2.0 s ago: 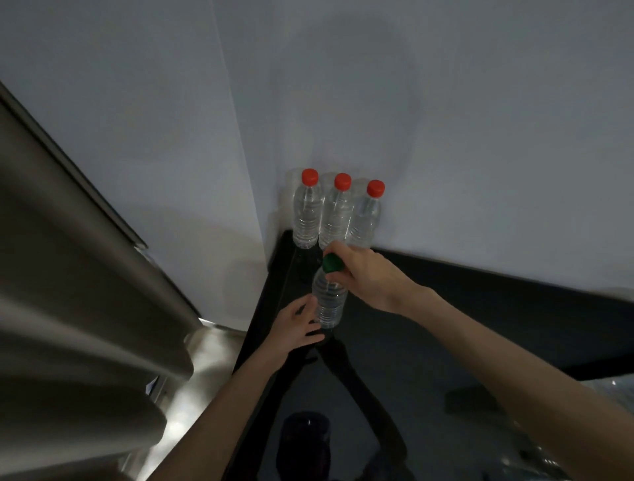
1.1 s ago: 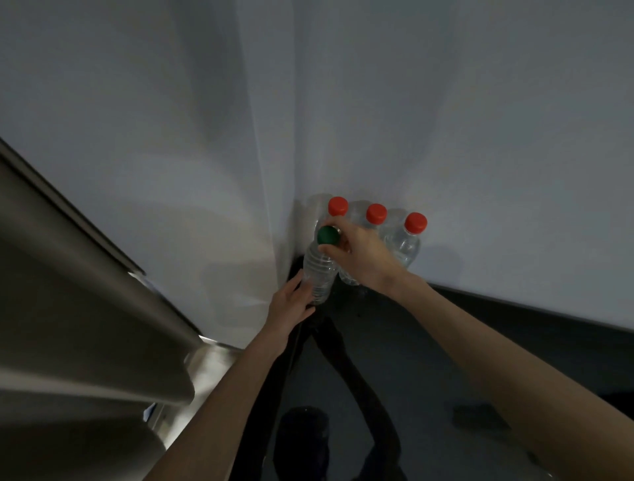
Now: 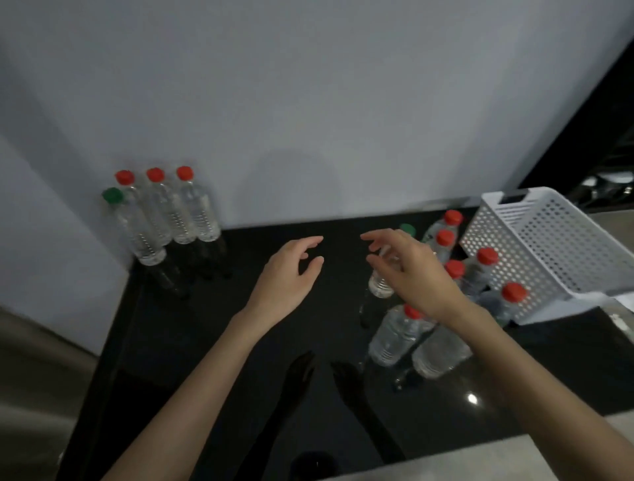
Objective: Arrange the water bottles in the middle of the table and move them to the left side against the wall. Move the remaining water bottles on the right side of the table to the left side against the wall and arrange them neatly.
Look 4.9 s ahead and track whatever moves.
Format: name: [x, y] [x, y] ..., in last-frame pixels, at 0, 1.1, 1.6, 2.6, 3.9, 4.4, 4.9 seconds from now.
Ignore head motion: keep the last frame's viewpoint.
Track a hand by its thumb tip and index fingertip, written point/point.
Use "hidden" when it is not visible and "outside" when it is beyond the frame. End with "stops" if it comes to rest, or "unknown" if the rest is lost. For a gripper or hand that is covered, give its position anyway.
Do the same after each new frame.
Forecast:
green-capped water bottle: [443, 349] [464, 339] [453, 373] [199, 283] [158, 224] stops
green-capped water bottle: [388, 268] [400, 261] [363, 291] [126, 300] [117, 280] [106, 282] [168, 248]
left hand: [322, 256]/[323, 231] [412, 242]/[407, 232] [367, 268]/[362, 261] [130, 279]/[125, 271] [119, 272]/[109, 254] [129, 308]/[134, 303] [162, 266]/[177, 269]
right hand: [370, 257]/[361, 236] [462, 335]/[465, 316] [445, 357]/[446, 336] [188, 264]/[189, 252] [146, 207]/[150, 189] [97, 268]/[95, 253] [140, 224]/[144, 214]

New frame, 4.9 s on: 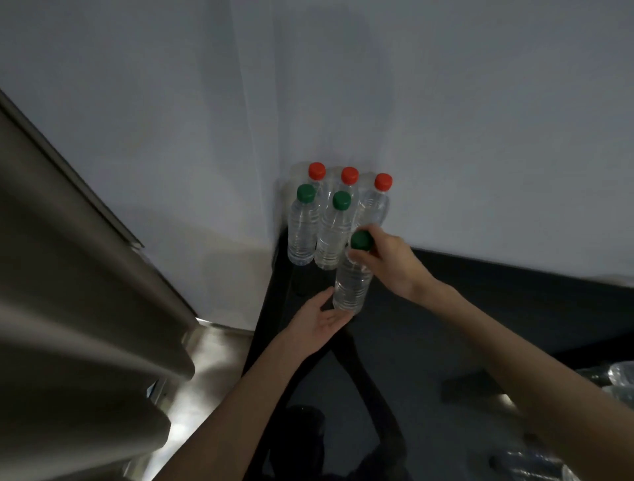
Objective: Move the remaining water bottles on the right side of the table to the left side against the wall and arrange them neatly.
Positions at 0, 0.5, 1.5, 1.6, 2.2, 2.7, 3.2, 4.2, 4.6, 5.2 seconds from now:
green-capped water bottle: [354, 274] [365, 234] [371, 243] stops
red-capped water bottle: outside outside outside outside outside outside [569, 446] [405, 232] [399, 225] [399, 220]
red-capped water bottle: outside outside outside outside outside outside outside [471, 255] [451, 240] [437, 222]
left hand: [338, 290]/[346, 293] [352, 267]/[355, 264] [496, 314]/[499, 284] [557, 341]/[557, 304] outside outside outside [425, 211]/[427, 199] [415, 199]/[415, 185] [392, 192]/[389, 170]
right hand: [351, 250]/[352, 236] [369, 213]/[373, 203] [586, 331]/[579, 298] outside outside outside outside [477, 236]/[482, 229] [457, 222]/[461, 214] [438, 203]/[440, 190]

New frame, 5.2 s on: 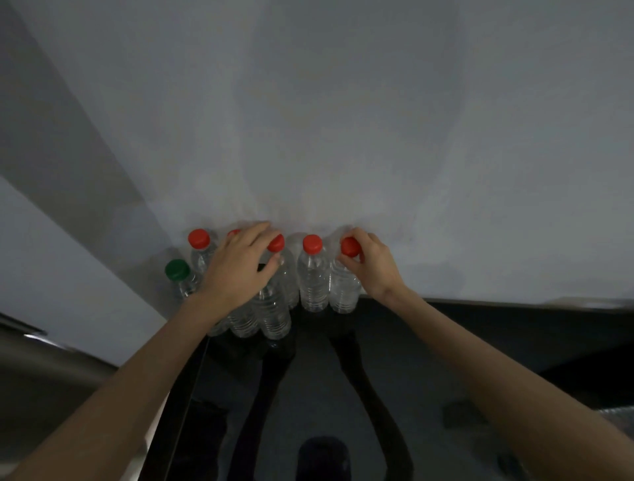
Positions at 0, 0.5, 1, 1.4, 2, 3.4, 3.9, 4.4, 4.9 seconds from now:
red-capped water bottle: outside outside outside outside outside outside [382, 427] [320, 324] [314, 307]
red-capped water bottle: outside outside outside outside outside outside [477, 462] [360, 334] [347, 310]
left hand: [280, 254]/[279, 227] [282, 269]/[277, 230] [282, 271]/[281, 231] [293, 276]/[286, 233] [614, 417]/[613, 366] outside [392, 411]/[385, 396] [325, 298]/[319, 295] [315, 310]/[305, 279]
right hand: [340, 256]/[343, 241] [326, 287]/[351, 253] [328, 285]/[353, 253] [348, 290]/[361, 249] outside outside [475, 439]/[468, 410] [358, 311]/[361, 297] [348, 301]/[356, 271]

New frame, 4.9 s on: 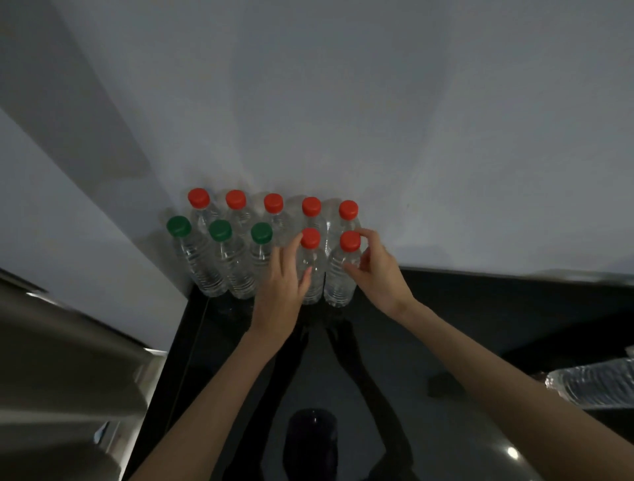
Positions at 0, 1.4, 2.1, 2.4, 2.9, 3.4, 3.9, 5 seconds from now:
red-capped water bottle: [597, 384] [597, 384] [597, 384] [597, 384] [630, 388] [617, 393] [502, 386] [391, 291]
red-capped water bottle: outside outside outside outside outside outside [608, 429] [421, 272]
left hand: [311, 269]/[303, 238] [317, 310]/[316, 305] outside outside outside outside [551, 361]/[528, 347] [382, 306]/[374, 279]
right hand: [344, 262]/[352, 233] [374, 297]/[370, 271] outside outside outside outside [621, 412]/[624, 385] [423, 274]/[427, 240]

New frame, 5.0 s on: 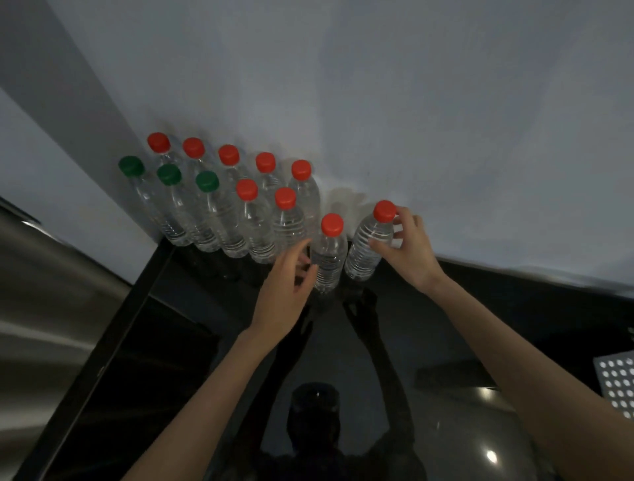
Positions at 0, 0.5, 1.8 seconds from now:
red-capped water bottle: [329, 254] [328, 253] [325, 237]
red-capped water bottle: [371, 242] [367, 240] [344, 203]
left hand: [316, 268]/[313, 240] [318, 269]/[328, 278] [317, 259]/[319, 260]
right hand: [370, 244]/[382, 210] [357, 263]/[375, 234] [366, 246]/[366, 219]

